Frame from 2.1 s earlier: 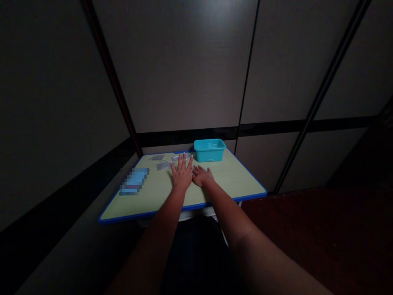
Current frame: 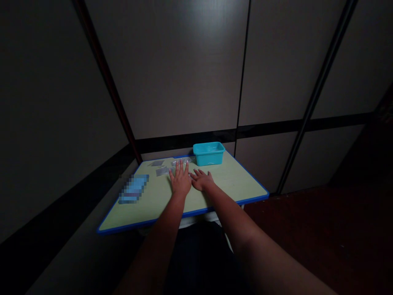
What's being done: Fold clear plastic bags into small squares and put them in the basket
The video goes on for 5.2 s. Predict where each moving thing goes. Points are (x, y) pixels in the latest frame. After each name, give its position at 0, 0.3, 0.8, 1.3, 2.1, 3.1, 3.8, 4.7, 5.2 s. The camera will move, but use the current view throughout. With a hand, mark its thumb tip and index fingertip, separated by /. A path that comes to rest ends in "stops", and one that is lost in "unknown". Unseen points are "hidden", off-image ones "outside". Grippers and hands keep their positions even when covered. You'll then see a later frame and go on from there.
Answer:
left hand: (189, 176)/(188, 162) (189, 175)/(188, 165) (187, 170)/(186, 164) (189, 180)/(193, 177) (186, 176)/(186, 172) (181, 165)/(185, 169) (184, 168)/(186, 170) (187, 171)/(188, 173) (188, 174)/(190, 177)
right hand: (190, 179)/(190, 172) (189, 180)/(189, 173) (189, 174)/(186, 168) (195, 171)/(193, 169) (195, 180)/(197, 177) (190, 172)/(193, 173) (190, 172)/(194, 173) (190, 174)/(193, 174) (190, 168)/(190, 169)

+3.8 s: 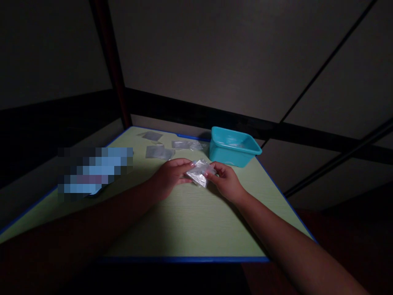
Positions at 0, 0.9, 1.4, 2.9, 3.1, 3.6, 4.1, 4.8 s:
clear plastic folded into a small square: (200, 173) (200, 175) (201, 183) (198, 184) (198, 182) (198, 187) (198, 186) (202, 169)
left hand: (195, 164)/(195, 166) (198, 170)/(198, 172) (198, 176)/(198, 178) (200, 174)/(201, 174) (200, 174)/(198, 177) (203, 172)/(197, 180) (201, 175)/(199, 182) (198, 163)/(202, 162)

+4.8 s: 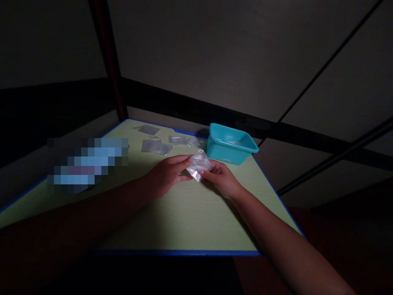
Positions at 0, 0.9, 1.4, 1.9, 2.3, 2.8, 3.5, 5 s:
clear plastic folded into a small square: (198, 165) (198, 163) (194, 171) (193, 172) (191, 171) (191, 185) (198, 169) (199, 173)
left hand: (195, 159)/(199, 158) (193, 157)/(197, 159) (198, 163)/(203, 163) (199, 158)/(208, 170) (195, 155)/(199, 164) (201, 163)/(202, 178) (193, 154)/(203, 171) (197, 173)/(193, 174)
right hand: (199, 172)/(201, 172) (201, 168)/(202, 163) (199, 174)/(197, 177) (197, 175)/(196, 181) (203, 165)/(208, 163) (196, 176)/(200, 175) (205, 163)/(209, 165) (204, 163)/(204, 166)

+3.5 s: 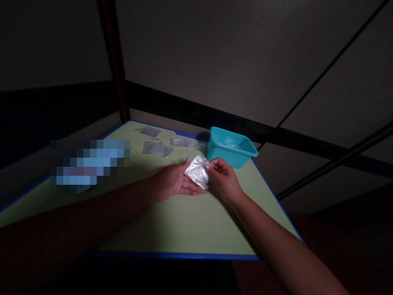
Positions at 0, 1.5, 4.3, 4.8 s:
clear plastic folded into a small square: (198, 171) (201, 175) (228, 147) (228, 147)
left hand: (194, 157)/(204, 174) (197, 176)/(193, 177) (191, 157)/(195, 172) (190, 156)/(195, 172)
right hand: (206, 166)/(210, 168) (204, 166)/(205, 169) (231, 142)/(230, 143) (230, 147)/(229, 147)

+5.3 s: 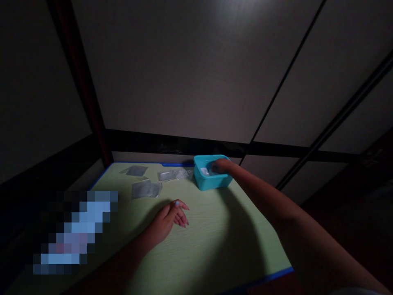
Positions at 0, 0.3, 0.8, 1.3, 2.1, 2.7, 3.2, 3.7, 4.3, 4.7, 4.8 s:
clear glove-shaped plastic bag: (146, 189) (146, 189) (146, 189) (146, 189) (139, 191) (174, 199) (173, 204) (182, 213) (183, 217) (185, 211) (185, 211)
right hand: (213, 172)/(213, 170) (216, 175)/(213, 170) (214, 173)/(214, 173) (215, 173)/(215, 174) (213, 157)/(212, 158) (189, 204)/(187, 205) (183, 215)/(184, 204) (191, 202)/(194, 204) (190, 205)/(194, 206) (195, 199)/(196, 206) (196, 197)/(195, 205)

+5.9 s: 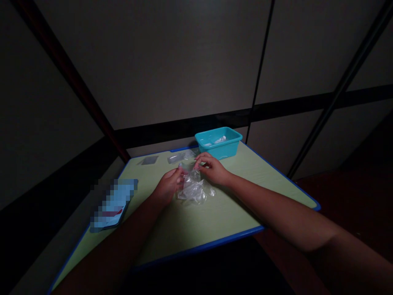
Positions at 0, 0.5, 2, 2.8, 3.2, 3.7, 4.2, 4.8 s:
clear glove-shaped plastic bag: (193, 185) (183, 175) (182, 171) (190, 185) (194, 186) (195, 188) (194, 191) (194, 195)
left hand: (185, 167)/(186, 174) (177, 163)/(177, 171) (174, 162)/(172, 167) (174, 163)/(174, 165) (182, 177)/(180, 168) (187, 182)/(182, 177) (194, 190)/(192, 185) (192, 186)/(184, 184)
right hand: (196, 167)/(195, 169) (197, 168)/(196, 174) (198, 160)/(200, 162) (210, 160)/(213, 164) (213, 166)/(214, 167) (210, 164)/(216, 163) (197, 177)/(196, 168) (201, 201)/(192, 174)

